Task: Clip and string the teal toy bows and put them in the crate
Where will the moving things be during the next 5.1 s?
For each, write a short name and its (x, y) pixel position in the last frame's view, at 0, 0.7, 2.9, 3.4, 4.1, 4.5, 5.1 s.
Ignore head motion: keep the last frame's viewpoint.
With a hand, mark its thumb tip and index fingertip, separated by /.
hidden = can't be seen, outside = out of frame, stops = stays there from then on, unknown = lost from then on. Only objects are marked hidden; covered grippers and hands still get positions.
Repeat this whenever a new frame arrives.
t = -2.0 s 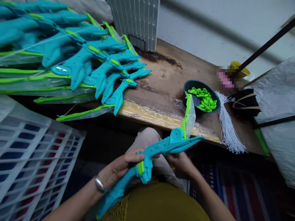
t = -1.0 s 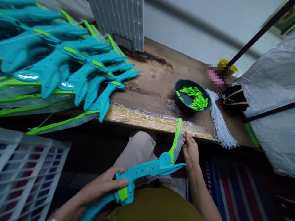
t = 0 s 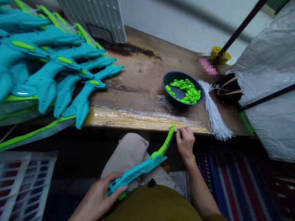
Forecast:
teal toy bow: (118, 186) (119, 185) outside outside outside outside outside
white bow string: (177, 130) hidden hidden hidden hidden hidden (22, 218)
left hand: (127, 183)/(124, 183) (127, 183)/(126, 182) outside outside outside outside outside
right hand: (179, 130)/(176, 131) (174, 127)/(172, 126) unknown

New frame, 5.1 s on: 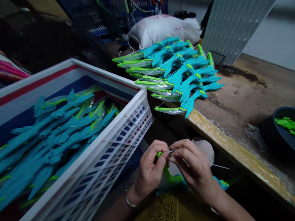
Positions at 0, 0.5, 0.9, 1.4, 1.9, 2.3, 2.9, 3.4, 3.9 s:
white bow string: (217, 166) (210, 162) (216, 164) (217, 164) (212, 161) (211, 162) (209, 164) (206, 163) (210, 163)
left hand: (166, 151)/(169, 157) (166, 151)/(167, 156) (168, 152)/(167, 159) (168, 149)/(169, 154) (166, 147)/(166, 157) (167, 148)/(166, 156) (169, 149)/(165, 158) (168, 148)/(165, 159) (166, 146)/(162, 157)
right hand: (175, 156)/(172, 162) (166, 150)/(172, 155) (174, 155)/(169, 157) (172, 150)/(173, 154) (175, 151)/(170, 153) (172, 153)/(167, 152) (168, 156)/(166, 151) (171, 153)/(172, 159) (179, 157)/(179, 161)

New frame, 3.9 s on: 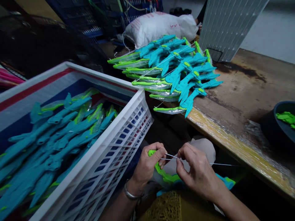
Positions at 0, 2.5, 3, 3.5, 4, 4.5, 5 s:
teal toy bow: hidden (63, 134) outside (225, 147) (211, 153) (206, 145) (201, 144)
green plastic clip: hidden hidden hidden hidden hidden (247, 146) (208, 147)
left hand: (166, 148)/(162, 159) (82, 128)/(75, 128) (133, 59)/(117, 30) (260, 148)/(248, 140) (236, 151)/(226, 144) (225, 140)/(221, 134) (208, 138)/(203, 137)

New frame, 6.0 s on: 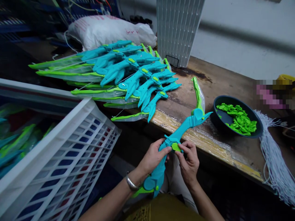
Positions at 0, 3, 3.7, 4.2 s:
teal toy bow: (171, 144) (152, 148) (156, 157) (158, 159)
left hand: (174, 147)/(172, 144) (153, 144)/(164, 147) (156, 153)/(168, 160) (160, 155)/(167, 164)

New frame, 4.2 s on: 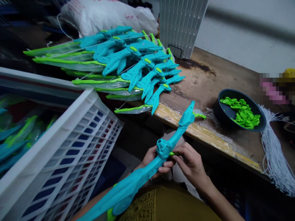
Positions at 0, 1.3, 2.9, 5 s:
teal toy bow: (163, 149) (166, 155) (161, 159) hidden
left hand: (166, 145)/(172, 154) (168, 145)/(175, 158) (165, 158)/(163, 151) unknown
right hand: (174, 155)/(172, 155) (172, 159)/(169, 159) (252, 148)/(253, 151) unknown

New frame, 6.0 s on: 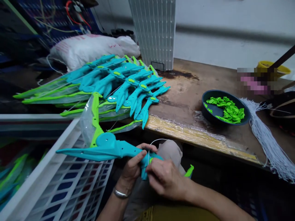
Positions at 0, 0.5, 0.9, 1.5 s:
teal toy bow: (147, 161) (150, 164) (150, 168) (149, 181)
green plastic clip: (151, 161) (151, 169) (152, 172) (151, 186)
white bow string: (156, 141) (152, 150) (151, 153) (151, 150)
left hand: (148, 150)/(151, 150) (148, 161)/(149, 162) (147, 165)/(149, 166) (151, 181)/(147, 189)
right hand: (152, 177)/(148, 180) (157, 134)/(156, 140) (150, 141)/(153, 141) (156, 132)/(150, 135)

